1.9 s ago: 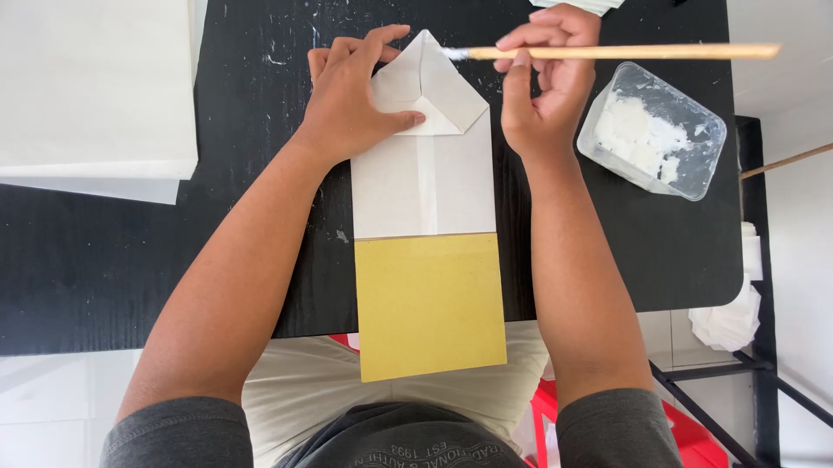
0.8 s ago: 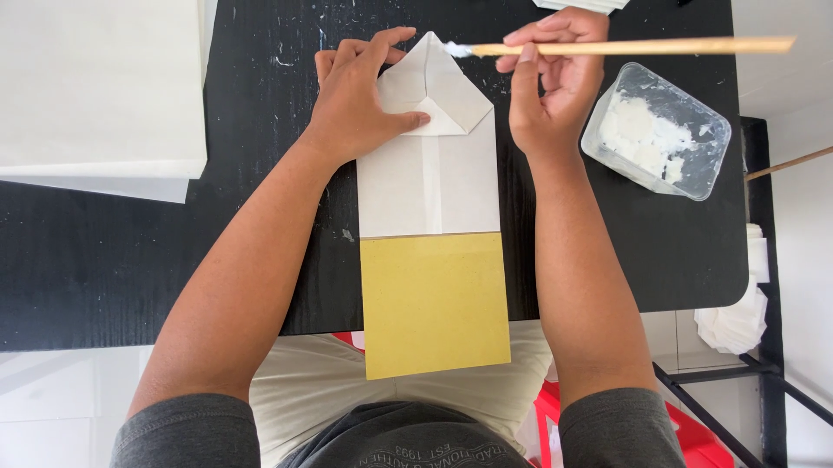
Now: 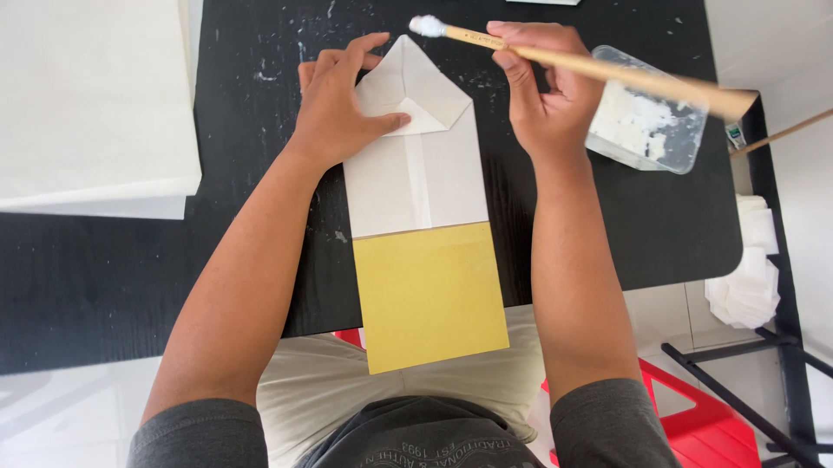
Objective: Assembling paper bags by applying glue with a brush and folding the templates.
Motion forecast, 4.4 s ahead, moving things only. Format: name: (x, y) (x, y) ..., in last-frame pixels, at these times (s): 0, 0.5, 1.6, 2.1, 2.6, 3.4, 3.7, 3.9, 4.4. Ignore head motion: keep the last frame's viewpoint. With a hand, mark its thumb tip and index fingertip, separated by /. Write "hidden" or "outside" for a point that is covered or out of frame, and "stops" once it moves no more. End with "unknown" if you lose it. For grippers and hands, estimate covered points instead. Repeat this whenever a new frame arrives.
wooden glue brush: (573, 62) (688, 138) (658, 143) stops
left hand: (404, 122)/(385, 40) (403, 121)/(384, 38) (405, 121)/(385, 36) (401, 119)/(390, 45) (410, 142)/(397, 91) (406, 132)/(403, 106) (403, 131)/(409, 113) (393, 134)/(395, 113) (405, 151)/(393, 76)
right hand: (501, 49)/(506, 38) (689, 128)/(674, 94) (448, 96)/(438, 53) (405, 147)/(421, 41) (407, 139)/(413, 85) (413, 139)/(417, 92) (416, 136)/(419, 74) (413, 131)/(413, 69) (418, 137)/(419, 66)

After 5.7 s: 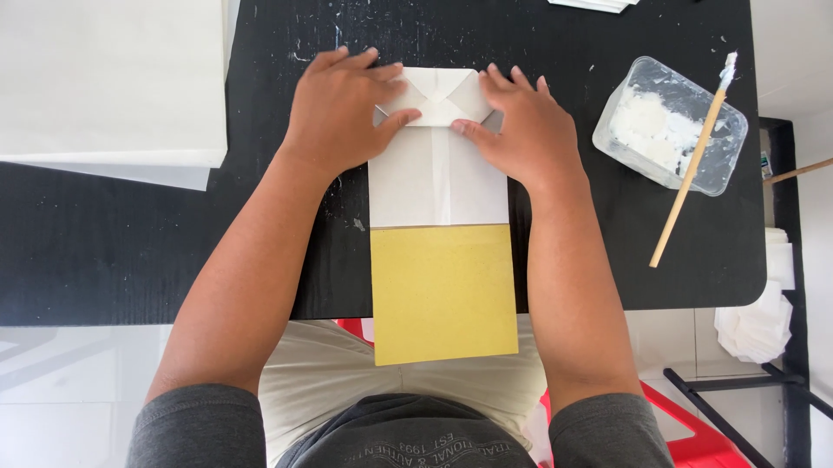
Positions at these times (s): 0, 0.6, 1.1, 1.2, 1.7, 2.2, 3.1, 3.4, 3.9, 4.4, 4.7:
left hand: (415, 113)/(400, 87) (412, 112)/(399, 58) (419, 127)/(413, 96) (411, 113)/(405, 99) (411, 121)/(412, 78) (420, 135)/(422, 97) (414, 123)/(403, 85) (401, 102)/(379, 68) (340, 16)/(401, 28) (416, 127)/(419, 90) (414, 126)/(404, 90)
right hand: (457, 121)/(482, 72) (448, 124)/(447, 70) (431, 126)/(423, 69) (432, 127)/(426, 80) (429, 131)/(422, 86) (434, 125)/(445, 85) (428, 118)/(435, 63) (430, 118)/(438, 73) (434, 115)/(423, 93) (435, 115)/(432, 70) (432, 115)/(429, 77)

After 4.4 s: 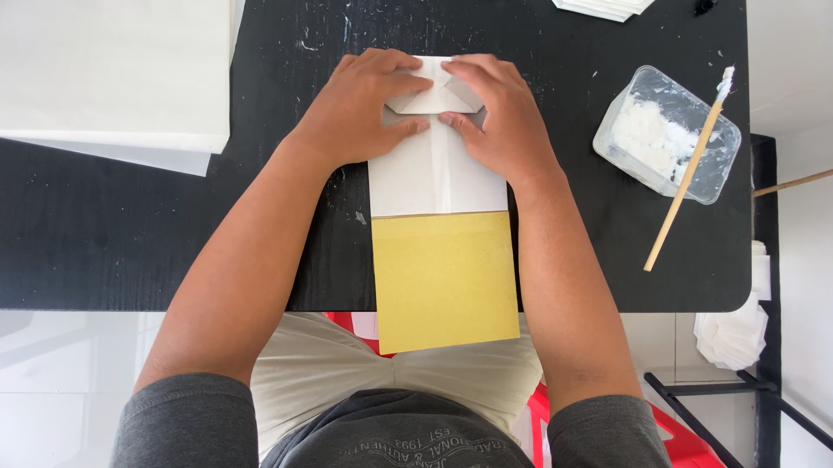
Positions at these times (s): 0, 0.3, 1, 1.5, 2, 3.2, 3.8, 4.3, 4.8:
folded white paper bag: (436, 138) (434, 140) (426, 143) (425, 146) (445, 155) (466, 44) (640, 83) outside outside
yellow cardboard template: (442, 244) (443, 246) (441, 248) (437, 257) (428, 278) outside (127, 93) (248, 152) (280, 153)
left hand: (424, 123)/(428, 87) (422, 122)/(414, 85) (410, 130)/(384, 74) (408, 78)/(390, 32) (391, 16)/(435, 22) (302, 96)/(299, 75) (60, 173)/(80, 130) (295, 206)/(285, 177) (300, 205)/(296, 171)
right hand: (444, 112)/(443, 67) (441, 112)/(440, 74) (444, 117)/(459, 65) (459, 81)/(482, 56) (488, 71)/(491, 48) (571, 101)/(551, 124) (768, 137)/(744, 155) outside outside

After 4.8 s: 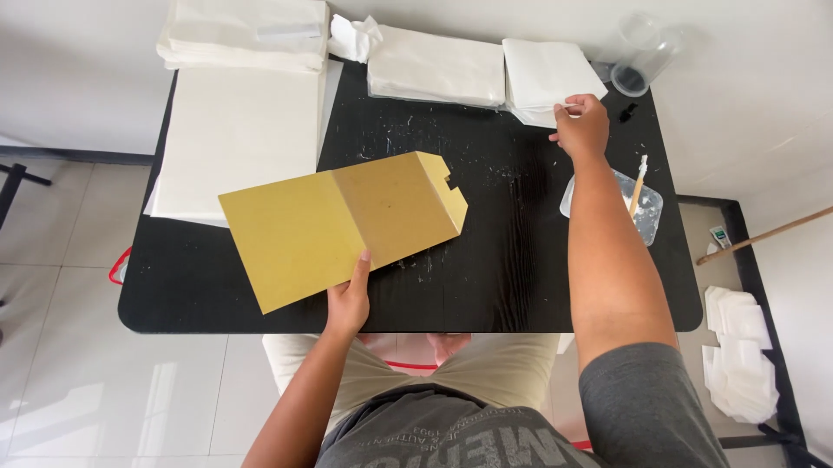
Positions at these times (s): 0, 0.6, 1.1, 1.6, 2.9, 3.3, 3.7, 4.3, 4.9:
yellow cardboard template: (345, 224) (358, 218) (432, 215) (452, 208) (444, 209) stops
left hand: (364, 254)/(359, 233) (388, 255)/(384, 236) (397, 271)/(411, 266) (296, 222)/(294, 183) (295, 202)/(308, 185) (305, 202)/(299, 170) (439, 376)/(433, 377) (422, 279)/(428, 268) (422, 272)/(425, 261)
right hand: (559, 108)/(568, 104) (510, 124)/(517, 135) (490, 231)/(495, 205) (462, 261)/(481, 222) (473, 259)/(479, 230) (472, 258)/(480, 229) (462, 258)/(474, 226) stops

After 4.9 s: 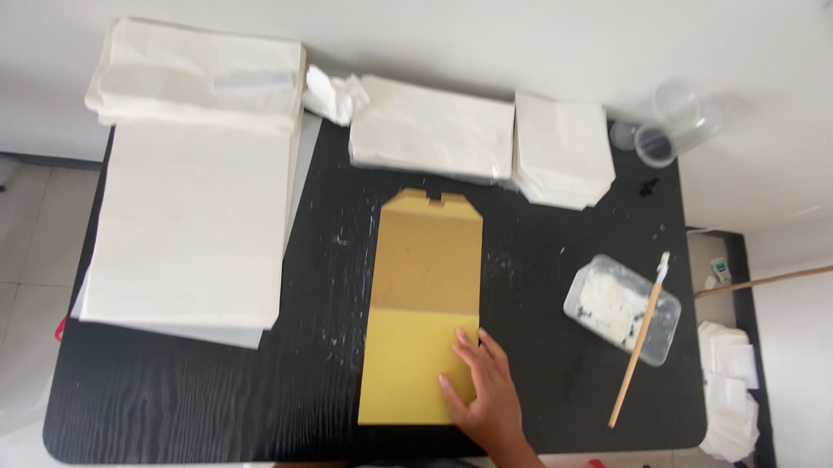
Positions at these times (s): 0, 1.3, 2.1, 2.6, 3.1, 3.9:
white paper sheet: (190, 218) (190, 218) (190, 218) (190, 218) (190, 218) (207, 211)
left hand: (403, 357)/(408, 338) (267, 303)/(257, 286) (272, 333)/(271, 279) (272, 312)/(266, 267) (267, 304)/(256, 266) (221, 260)/(212, 239)
right hand: (443, 378)/(455, 345) (438, 396)/(444, 363) (304, 319)/(295, 302) (307, 320)/(298, 300) (308, 319)/(299, 299) (311, 313)/(297, 308)

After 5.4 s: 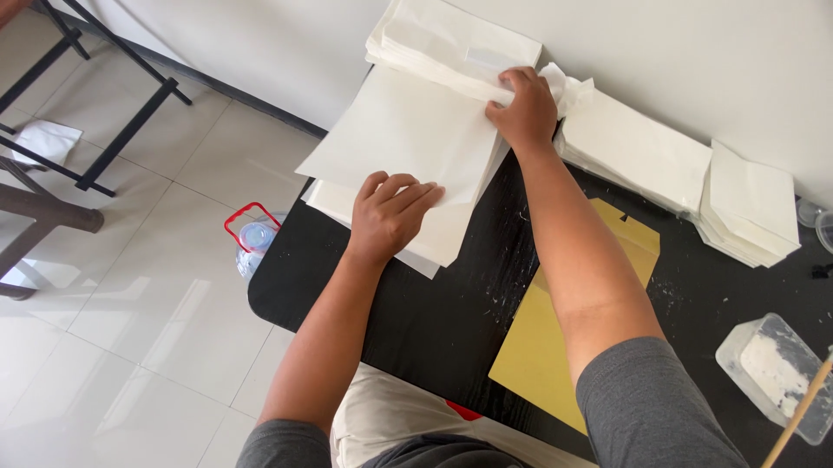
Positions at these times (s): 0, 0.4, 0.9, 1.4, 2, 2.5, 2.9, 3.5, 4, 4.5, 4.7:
yellow cardboard template: (553, 319) (553, 319) (553, 319) (553, 319) (553, 319) (553, 319) (574, 366) (582, 373) (507, 246) (600, 287) (622, 301)
white paper sheet: (406, 137) (421, 160) (511, 275) (832, 396) (744, 344) (711, 324) (724, 326) (770, 344) (781, 361) (816, 362) (816, 362)
left hand: (421, 183)/(439, 192) (400, 195)/(435, 202) (455, 293)/(472, 290) (464, 227)/(533, 206) (546, 180)/(520, 198) (589, 180)/(561, 159) (597, 241)/(613, 198) (566, 190)/(578, 188) (493, 130)/(500, 120) (575, 165)/(577, 155) (597, 186)/(590, 181)
right hand: (496, 105)/(500, 83) (504, 76)/(500, 78) (548, 217)/(552, 219) outside (751, 277)/outside (632, 274)/(656, 242) (623, 270)/(647, 238) (637, 271)/(653, 238) (632, 274)/(649, 247) (652, 267)/(682, 251) (643, 265)/(671, 247)

